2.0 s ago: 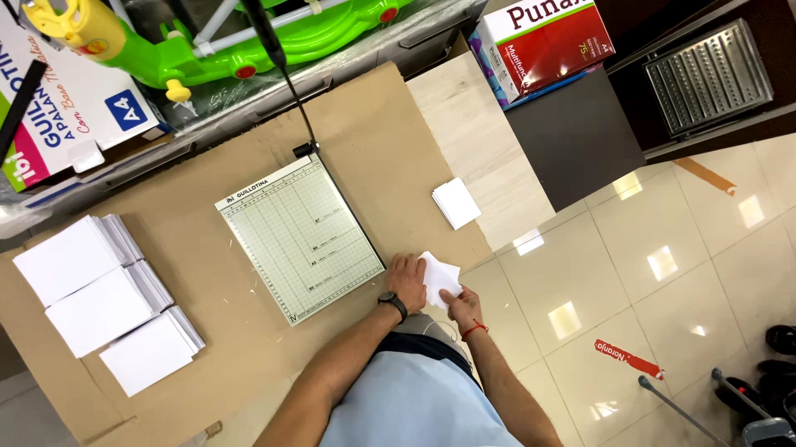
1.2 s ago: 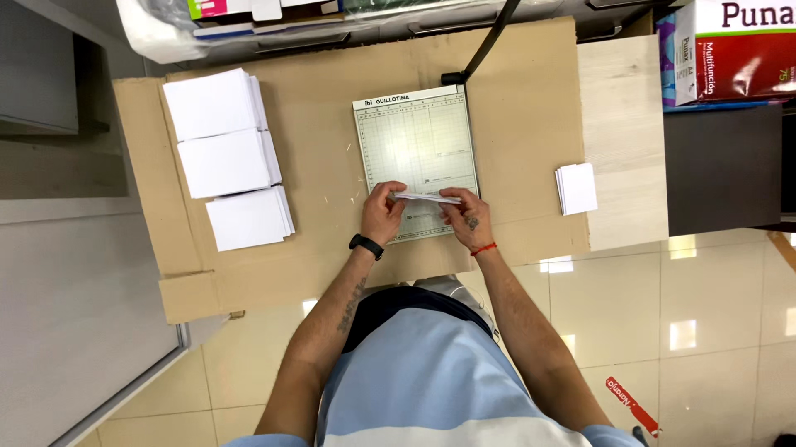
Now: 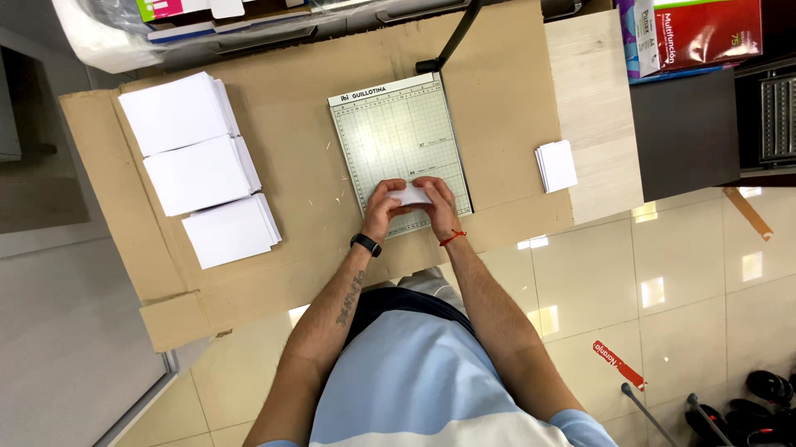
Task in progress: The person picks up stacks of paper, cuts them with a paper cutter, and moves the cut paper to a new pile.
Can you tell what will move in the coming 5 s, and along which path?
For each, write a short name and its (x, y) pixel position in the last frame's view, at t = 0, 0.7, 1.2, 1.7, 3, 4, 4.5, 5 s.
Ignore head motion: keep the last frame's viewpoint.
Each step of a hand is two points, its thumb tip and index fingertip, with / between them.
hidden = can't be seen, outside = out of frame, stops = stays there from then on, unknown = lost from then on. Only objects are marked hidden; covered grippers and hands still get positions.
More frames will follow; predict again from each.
small bunch of cut white paper: (409, 195) (408, 194) (523, 184) (561, 169) hidden hidden hidden hidden
pile of small cut white paper: (556, 166) (556, 166) (556, 166) (556, 166) (497, 200) (395, 174) (512, 192) (550, 171)
left hand: (401, 190)/(403, 179) (398, 197)/(405, 185) (425, 197)/(419, 184) (478, 180)/(476, 170) (489, 209)/(487, 194) (377, 186)/(383, 173) (476, 201)/(482, 165) (491, 252)/(500, 237)
right hand: (431, 179)/(417, 178) (421, 192)/(414, 182) (525, 196)/(525, 196) (559, 207)/(549, 230) (504, 203)/(506, 190) (405, 180)/(403, 168) (516, 200)/(516, 192) (553, 176)/(558, 170)

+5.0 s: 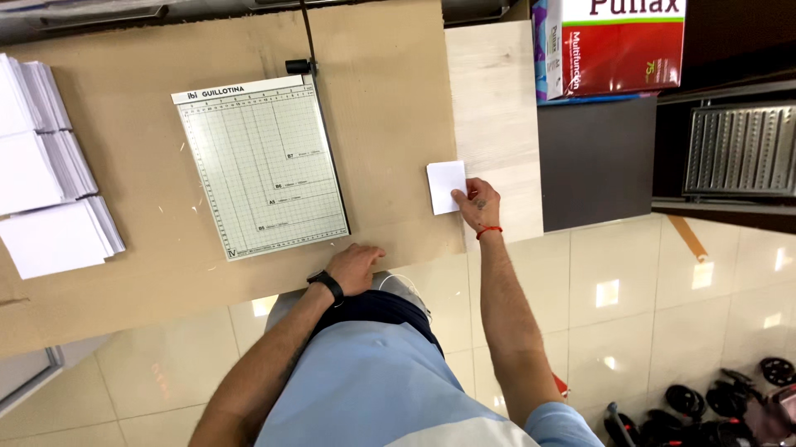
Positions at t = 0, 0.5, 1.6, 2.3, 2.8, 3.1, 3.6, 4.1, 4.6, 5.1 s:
pile of small cut white paper: (446, 186) (446, 190) (460, 172) stops
thin bunch of white paper sheets: hidden hidden (61, 218) (61, 218) (54, 216) (63, 210) (64, 208) (61, 210) (62, 210) (27, 206)
left hand: (369, 272)/(385, 255) (380, 266)/(389, 252) (132, 290)/(141, 274) (118, 291)/(123, 280) (123, 288)/(127, 278) (121, 288)/(126, 278) (118, 288)/(124, 277) (113, 292)/(119, 280) (117, 291)/(122, 281) (108, 293)/(114, 283)
right hand: (452, 191)/(460, 184) (450, 196)/(464, 185) (55, 277)/(53, 259) (85, 250)/(52, 226) (83, 255)/(46, 225) (89, 244)/(56, 215) (73, 242)/(56, 214) (80, 250)/(50, 216) (80, 245)/(51, 212) (47, 225)/(43, 213)

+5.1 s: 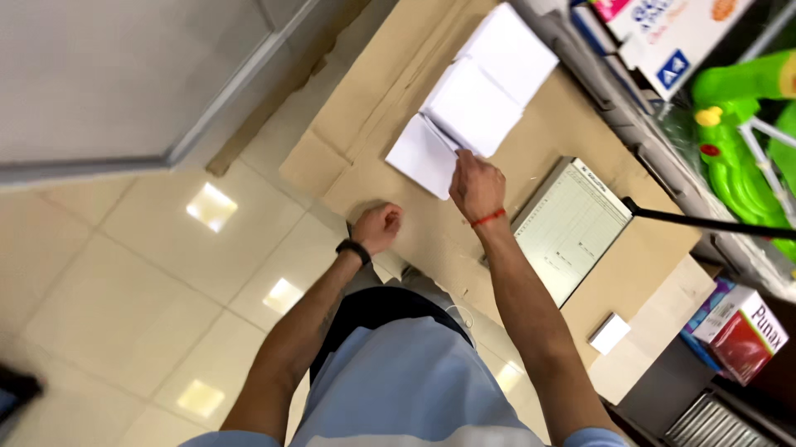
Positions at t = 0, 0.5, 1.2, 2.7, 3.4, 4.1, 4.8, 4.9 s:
thin bunch of white paper sheets: (442, 137) (528, 266) (543, 273) (587, 291) (609, 262) (607, 254) stops
left hand: (401, 222)/(406, 216) (515, 249)/(519, 249) (540, 261)/(548, 261) (578, 288)/(577, 286) (593, 253)/(606, 250) (605, 260)/(612, 245) stops
right hand: (461, 170)/(458, 157) (540, 275)/(538, 267) (559, 284)/(565, 278) (611, 311)/(607, 307) (623, 276)/(627, 272) (617, 266)/(622, 262) stops

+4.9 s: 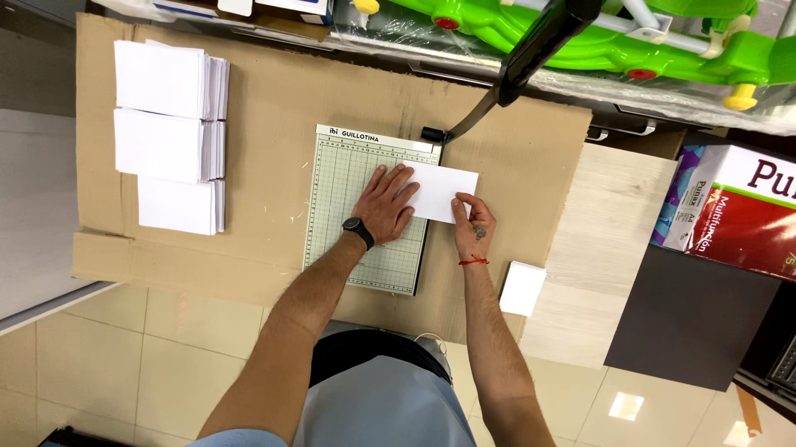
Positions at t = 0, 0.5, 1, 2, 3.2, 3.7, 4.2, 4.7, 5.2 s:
thin bunch of white paper sheets: (438, 192) (437, 195) (437, 193) (435, 194) (439, 205) (435, 197) (454, 202) (448, 197) (448, 197)
paper cutter blade arm with black handle: (511, 82) (511, 82) (511, 82) (431, 259) (515, 91) (537, 72) stops
left hand: (415, 208)/(419, 185) (416, 210)/(425, 186) (419, 210)/(428, 185) (412, 213)/(421, 178) (417, 215)/(428, 182) (404, 213)/(412, 186) (403, 234)/(403, 199) (291, 295)/(279, 267) (230, 277)/(221, 256)
right hand: (455, 201)/(458, 193) (455, 204)/(460, 195) (465, 249)/(471, 235) (407, 326)/(414, 309) (526, 60)/(557, 60) (433, 210)/(440, 204) (459, 226)/(469, 222) (290, 263)/(293, 259) (169, 235)/(173, 225)

